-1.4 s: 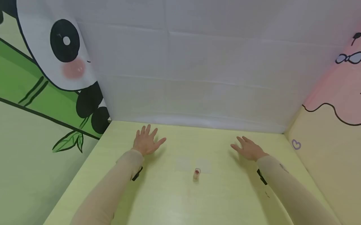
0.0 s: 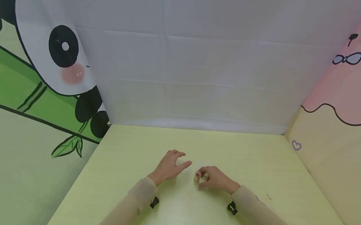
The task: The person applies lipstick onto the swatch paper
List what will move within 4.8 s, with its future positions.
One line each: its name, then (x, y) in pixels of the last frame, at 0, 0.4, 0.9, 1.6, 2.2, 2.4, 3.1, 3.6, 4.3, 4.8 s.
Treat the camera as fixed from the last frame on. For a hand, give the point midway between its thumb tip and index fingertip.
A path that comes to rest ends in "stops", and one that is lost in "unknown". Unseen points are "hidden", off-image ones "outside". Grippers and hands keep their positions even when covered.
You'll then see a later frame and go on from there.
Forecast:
clear lipstick cap: (197, 175) (197, 175) (198, 175) (197, 174) (197, 174) (198, 174) (198, 174) (195, 171) stops
left hand: (183, 158) (191, 166) (195, 175) (195, 174) (195, 173) (195, 173) (195, 174) (193, 171) (190, 165) (186, 168)

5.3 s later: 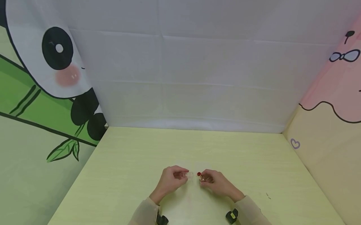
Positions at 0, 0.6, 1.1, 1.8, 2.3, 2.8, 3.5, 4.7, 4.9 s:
red lipstick in gold tube: (201, 178) (202, 177) (202, 177) (201, 177) (202, 177) (202, 176) (201, 171) (197, 171) (197, 170)
clear lipstick cap: (188, 175) (187, 177) (190, 176) (188, 178) (188, 180) (189, 180) (189, 184) hidden hidden
left hand: (183, 174) (183, 176) (183, 178) (182, 180) (181, 181) (184, 181) (190, 171) (191, 168) (192, 167)

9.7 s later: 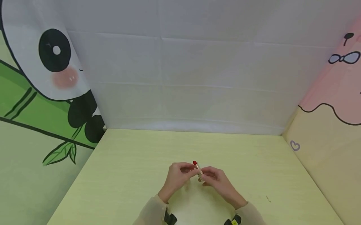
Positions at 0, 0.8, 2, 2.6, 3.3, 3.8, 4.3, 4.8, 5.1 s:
red lipstick in gold tube: (199, 171) (206, 165) (208, 168) stops
right hand: (195, 172) (203, 166) (205, 169) (205, 170) (206, 172) (205, 169) stops

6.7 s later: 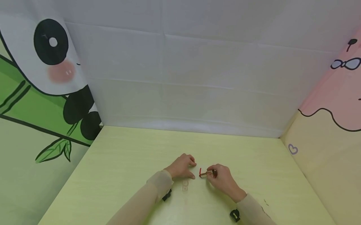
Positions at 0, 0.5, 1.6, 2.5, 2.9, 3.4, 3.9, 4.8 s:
red lipstick in gold tube: (208, 173) (210, 170) (210, 170) (209, 168) (206, 168) (202, 168) (196, 166) (193, 164)
left hand: (191, 170) (191, 170) (191, 170) (184, 166) (179, 167) (174, 168) stops
right hand: (203, 172) (206, 169) (206, 168) (204, 167) (202, 167) (197, 167) (191, 164) (186, 163)

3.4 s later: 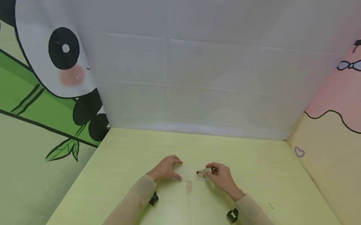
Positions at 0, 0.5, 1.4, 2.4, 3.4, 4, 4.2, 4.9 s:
red lipstick in gold tube: (206, 171) (200, 168) (196, 166) (194, 166) (194, 171) stops
right hand: (201, 169) (195, 167) (190, 165) (188, 165) (188, 169) stops

